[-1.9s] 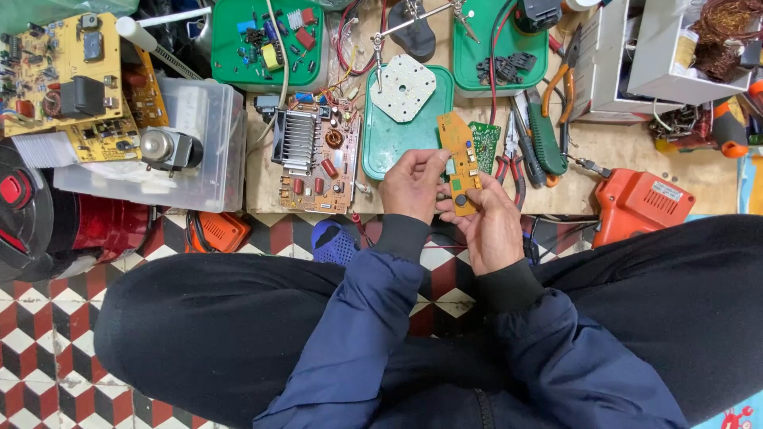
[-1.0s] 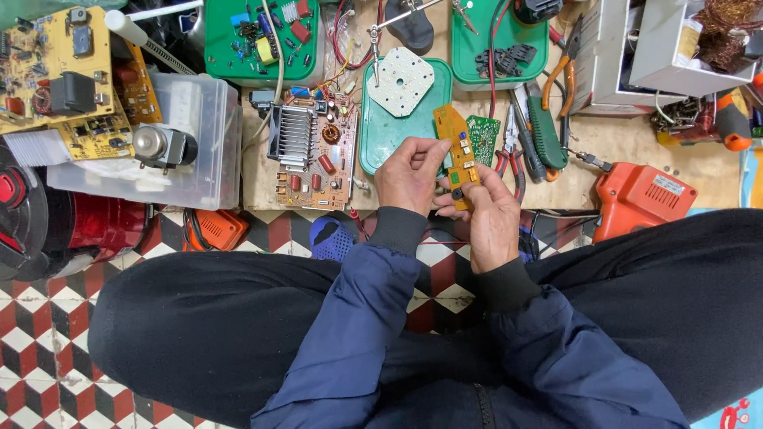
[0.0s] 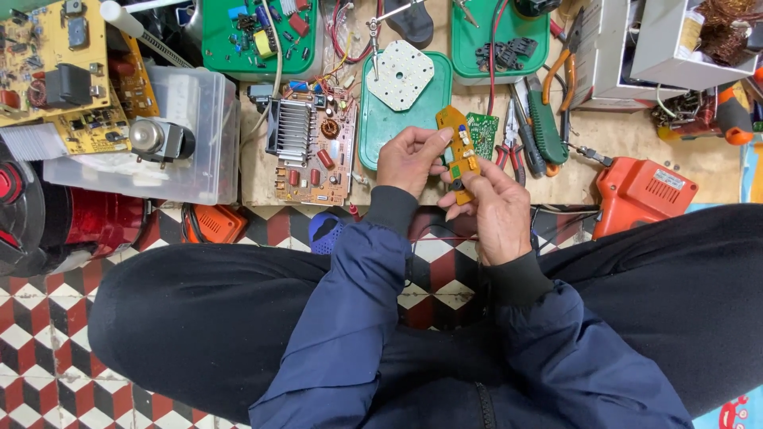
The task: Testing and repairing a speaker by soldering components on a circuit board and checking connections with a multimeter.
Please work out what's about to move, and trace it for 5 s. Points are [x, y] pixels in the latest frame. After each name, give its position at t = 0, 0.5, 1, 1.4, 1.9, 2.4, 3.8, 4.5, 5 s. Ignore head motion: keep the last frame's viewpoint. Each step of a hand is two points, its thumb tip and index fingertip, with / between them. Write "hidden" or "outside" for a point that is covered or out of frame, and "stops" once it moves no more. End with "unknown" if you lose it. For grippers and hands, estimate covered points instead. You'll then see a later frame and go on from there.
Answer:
narrow yellow and green circuit board: [459, 155] [455, 152] [454, 152] [454, 154] [455, 152] [451, 153] [428, 157] stops
left hand: [449, 135]/[441, 139] [443, 134]/[435, 137] [444, 134]/[434, 135] [447, 136]/[440, 132] [441, 142]/[441, 129] [441, 155]/[434, 132] [424, 158]/[414, 151] [429, 154]/[419, 150] [431, 160]/[416, 156]
right hand: [470, 177]/[462, 160] [469, 181]/[464, 158] [468, 181]/[465, 159] [466, 181]/[460, 159] [467, 180]/[463, 159] [455, 182]/[455, 157] [421, 197]/[432, 162] [426, 203]/[431, 165] [427, 203]/[439, 164]

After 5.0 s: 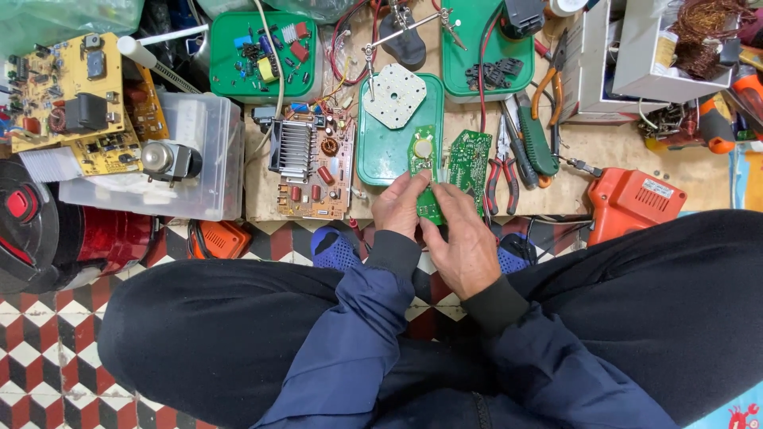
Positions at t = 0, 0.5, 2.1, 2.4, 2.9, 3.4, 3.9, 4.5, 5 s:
narrow yellow and green circuit board: [426, 174] [456, 175] [427, 176] [427, 180] stops
orange soldering gun: [632, 204] [632, 204] [697, 219] [522, 210] [487, 211] [484, 215] [491, 218] stops
left hand: [427, 176]/[413, 172] [453, 187]/[451, 160] [421, 176]/[418, 170] [420, 179]/[420, 170] [418, 181]/[421, 172] [423, 186]/[423, 172] stops

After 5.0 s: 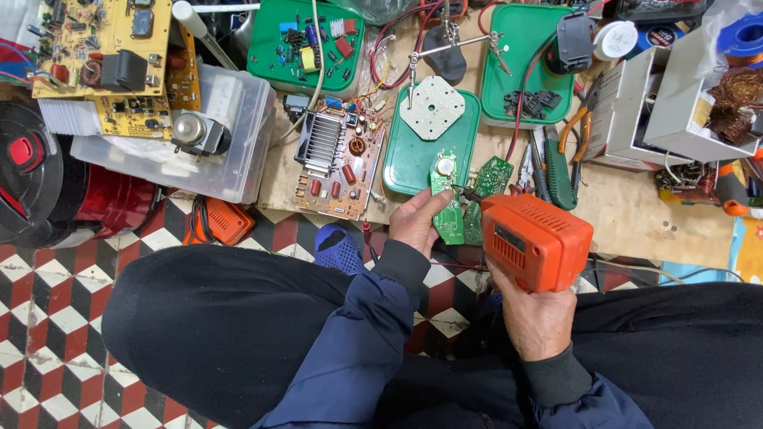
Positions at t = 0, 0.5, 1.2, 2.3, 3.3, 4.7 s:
right hand: [492, 265]/[518, 229] [497, 266]/[520, 246] stops

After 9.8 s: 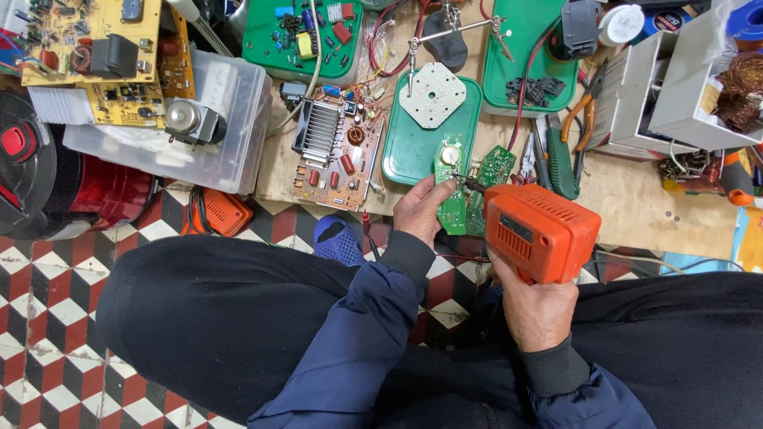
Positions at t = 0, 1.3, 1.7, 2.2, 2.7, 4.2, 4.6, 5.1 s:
orange soldering gun: [540, 234] [546, 234] [546, 234] [548, 234] [552, 234] [552, 234] [557, 235] [560, 235]

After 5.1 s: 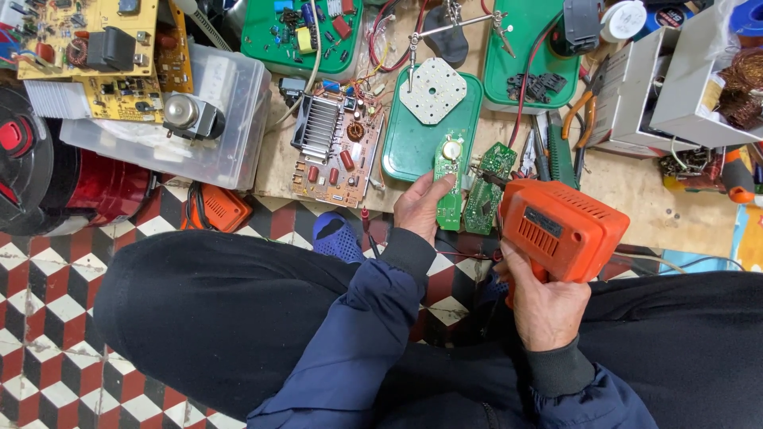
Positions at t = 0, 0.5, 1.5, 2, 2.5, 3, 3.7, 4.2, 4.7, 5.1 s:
narrow yellow and green circuit board: [449, 180] [452, 180] [454, 178] [457, 177] [457, 177] [458, 177] [459, 176] [470, 189] [491, 200] [493, 203]
orange soldering gun: [560, 232] [559, 232] [557, 232] [556, 232] [555, 231] [557, 232] [582, 240] [635, 241] [640, 240] [632, 237]
left hand: [446, 182]/[442, 168] [450, 185]/[445, 167] [453, 185]/[438, 168] [456, 186]/[441, 165] [456, 186]/[442, 164] [456, 185]/[442, 164] [461, 184]/[447, 161] [468, 201]/[465, 171] [474, 215]/[478, 200] [480, 216]/[486, 203]
right hand: [510, 252]/[522, 242] [509, 251]/[519, 244] [507, 251]/[518, 243] [505, 252]/[516, 244] [505, 251]/[518, 242] [506, 252]/[519, 242] [521, 255]/[590, 217] [576, 243]/[592, 225] [590, 241]/[591, 227] [585, 240]/[584, 226]

